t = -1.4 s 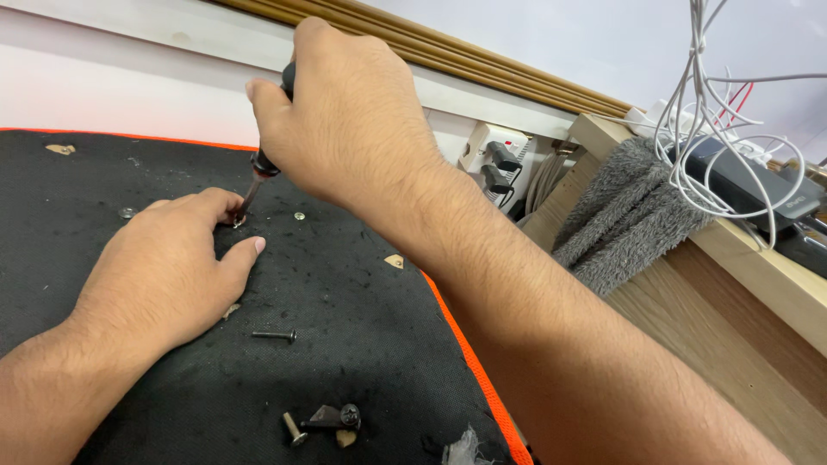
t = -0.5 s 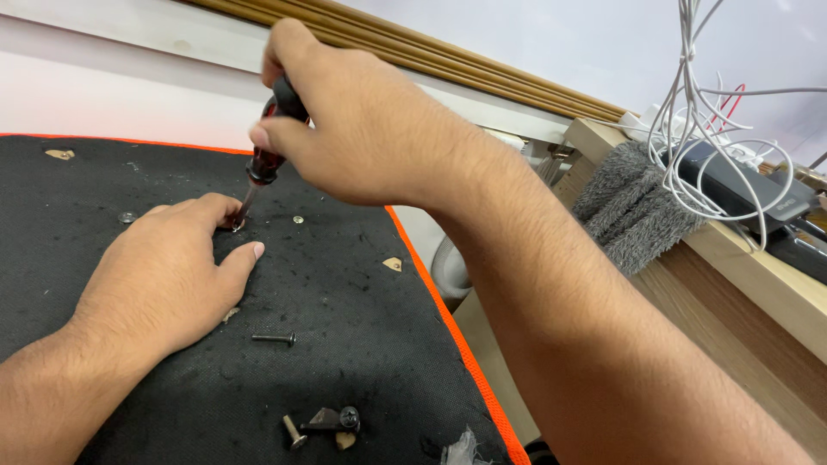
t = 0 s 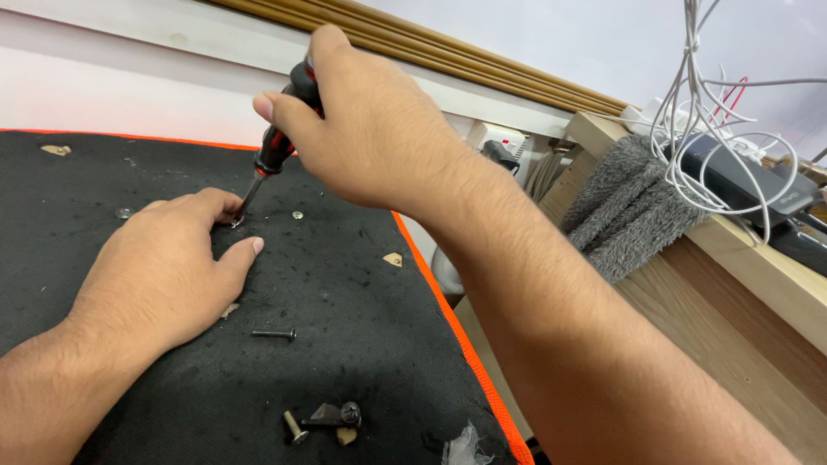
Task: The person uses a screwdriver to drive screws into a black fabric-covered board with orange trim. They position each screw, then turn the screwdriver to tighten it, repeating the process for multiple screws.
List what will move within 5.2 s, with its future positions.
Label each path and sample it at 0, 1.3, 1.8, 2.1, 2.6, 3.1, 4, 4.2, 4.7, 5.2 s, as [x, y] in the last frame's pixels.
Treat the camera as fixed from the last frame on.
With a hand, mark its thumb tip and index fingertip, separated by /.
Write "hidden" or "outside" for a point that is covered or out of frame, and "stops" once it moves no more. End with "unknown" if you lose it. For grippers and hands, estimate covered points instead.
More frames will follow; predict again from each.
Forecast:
black and red screwdriver: [275, 147] [270, 156] [269, 153] [261, 159] [261, 150] [273, 155] [272, 151] [271, 154] [258, 167] [265, 157]
right hand: [261, 100]/[321, 80] [245, 110]/[304, 96] [263, 123]/[267, 93] [249, 113]/[274, 99] [251, 123]/[241, 78] [256, 102]/[312, 93] [264, 121]/[255, 56] [277, 133]/[282, 97] [263, 110]/[320, 121] [247, 117]/[272, 110]

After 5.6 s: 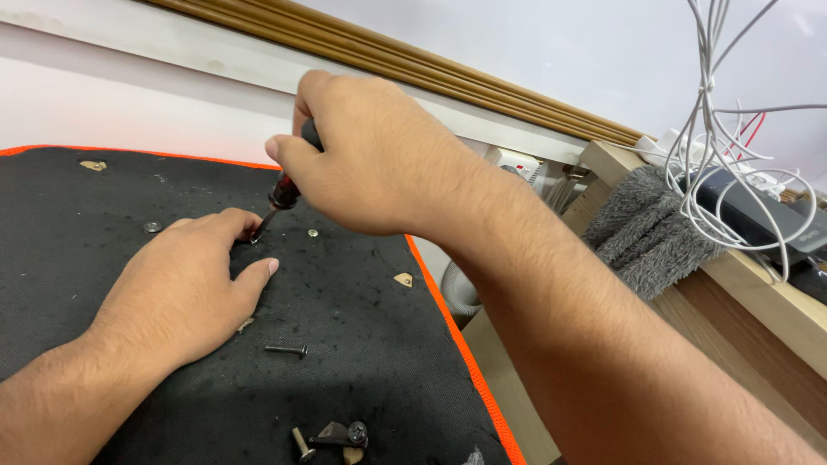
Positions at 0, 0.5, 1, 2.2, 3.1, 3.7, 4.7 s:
black and red screwdriver: [286, 189] [268, 164] [267, 166] [300, 140] [258, 203] [263, 195] [280, 134]
left hand: [276, 265]/[255, 220] [279, 266]/[257, 221] [280, 268]/[259, 219] [272, 278]/[253, 223] [268, 276]/[246, 217] stops
right hand: [287, 146]/[321, 137] [247, 90]/[244, 126] [270, 45]/[264, 95] [307, 29]/[306, 77] [288, 24]/[284, 80] [299, 26]/[297, 77] [273, 13]/[278, 61]

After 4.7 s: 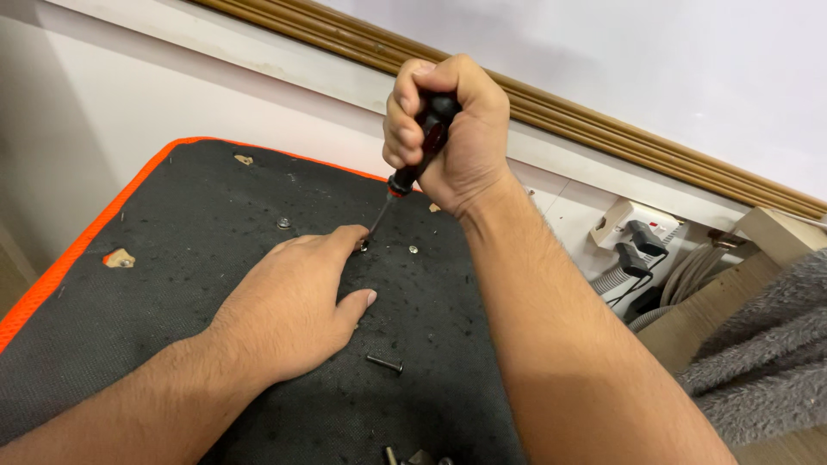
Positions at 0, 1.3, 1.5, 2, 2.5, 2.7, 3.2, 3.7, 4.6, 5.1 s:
black and red screwdriver: [411, 168] [403, 177] [403, 183] [387, 181] [393, 180] [386, 182] [375, 202] [385, 180] [388, 169] [389, 173]
left hand: [369, 296]/[356, 232] [366, 299]/[353, 229] [365, 296]/[350, 226] [380, 311]/[347, 216] [374, 312]/[347, 220] [373, 311]/[348, 221] [365, 308]/[351, 226] [368, 309]/[348, 230] [374, 303]/[362, 253] [377, 308]/[358, 254]
right hand: [427, 62]/[422, 104] [432, 65]/[429, 109] [457, 80]/[442, 112] [420, 68]/[415, 114] [429, 65]/[421, 113] [423, 68]/[412, 107] [422, 73]/[411, 121] [416, 62]/[411, 109] [408, 54]/[409, 99] [404, 52]/[411, 110]

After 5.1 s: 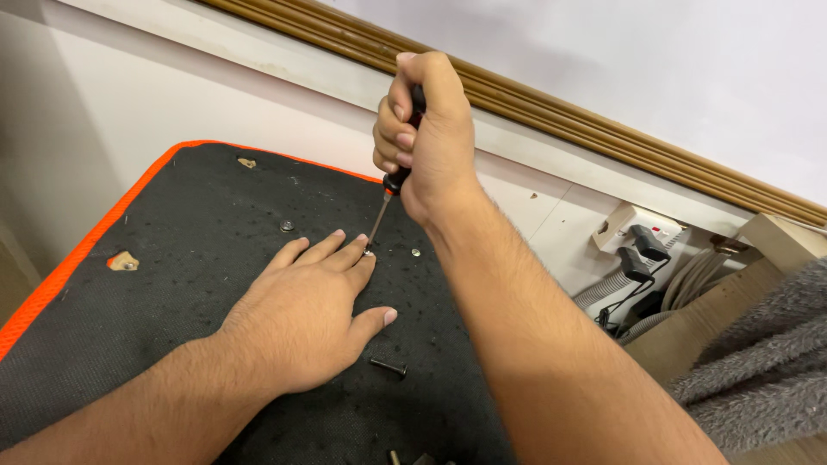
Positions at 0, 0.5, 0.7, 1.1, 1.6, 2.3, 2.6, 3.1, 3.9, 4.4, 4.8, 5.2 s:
left hand: [382, 311]/[362, 257] [386, 313]/[361, 255] [377, 317]/[352, 266] [380, 318]/[356, 267] [376, 309]/[359, 258] [377, 312]/[362, 251] [371, 313]/[354, 230] stops
right hand: [412, 59]/[418, 115] [406, 61]/[412, 113] [414, 61]/[415, 109] [395, 62]/[407, 114] [414, 66]/[422, 121] [412, 69]/[422, 123] [406, 70]/[404, 118] [424, 65]/[419, 108] [414, 71]/[415, 120] [423, 66]/[426, 111] [432, 72]/[435, 122] [428, 68]/[431, 114]

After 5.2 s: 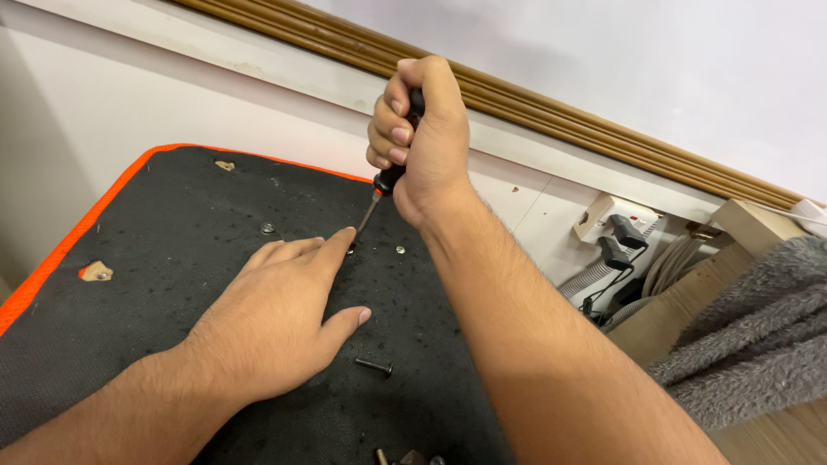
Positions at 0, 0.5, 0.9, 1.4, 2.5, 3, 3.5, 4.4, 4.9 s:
black and red screwdriver: [389, 174] [389, 181] [399, 186] [399, 192] [389, 200] [384, 193] [384, 204] [389, 206] [381, 202]
left hand: [358, 313]/[339, 230] [359, 261]/[349, 248] [351, 260]/[350, 234] [342, 255]/[346, 229] [347, 264]/[343, 230] [350, 257]/[348, 235] [353, 261]/[349, 250] [358, 258]/[351, 242] [354, 262]/[346, 250]
right hand: [409, 63]/[413, 110] [416, 73]/[415, 118] [426, 72]/[432, 122] [421, 94]/[431, 139] [417, 90]/[425, 146] [416, 83]/[402, 139] [428, 96]/[422, 148] [444, 88]/[432, 140] [413, 96]/[411, 148]

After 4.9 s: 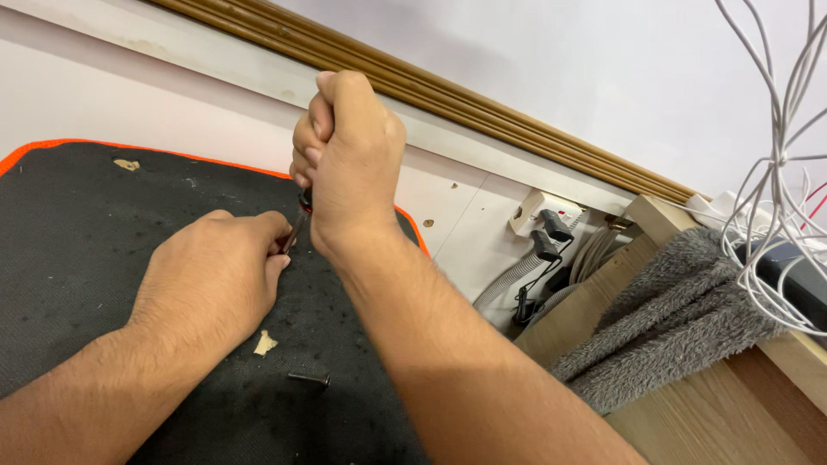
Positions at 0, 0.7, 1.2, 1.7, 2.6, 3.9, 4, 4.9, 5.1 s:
black and red screwdriver: [306, 198] [306, 196] [315, 201] [320, 195] [331, 196] [326, 190] [324, 189] [304, 186] [322, 191]
left hand: [286, 262]/[276, 250] [284, 265]/[277, 249] [286, 264]/[282, 248] [288, 263]/[284, 250] [289, 264]/[289, 242] [296, 278]/[289, 243] [301, 275]/[290, 245] [307, 260]/[300, 241] [303, 255]/[297, 239]
right hand: [336, 84]/[335, 139] [338, 80]/[337, 134] [347, 89]/[346, 142] [320, 69]/[350, 138] [381, 93]/[376, 141] [338, 68]/[355, 130] [352, 73]/[357, 129] [311, 54]/[305, 143] [346, 70]/[334, 129]

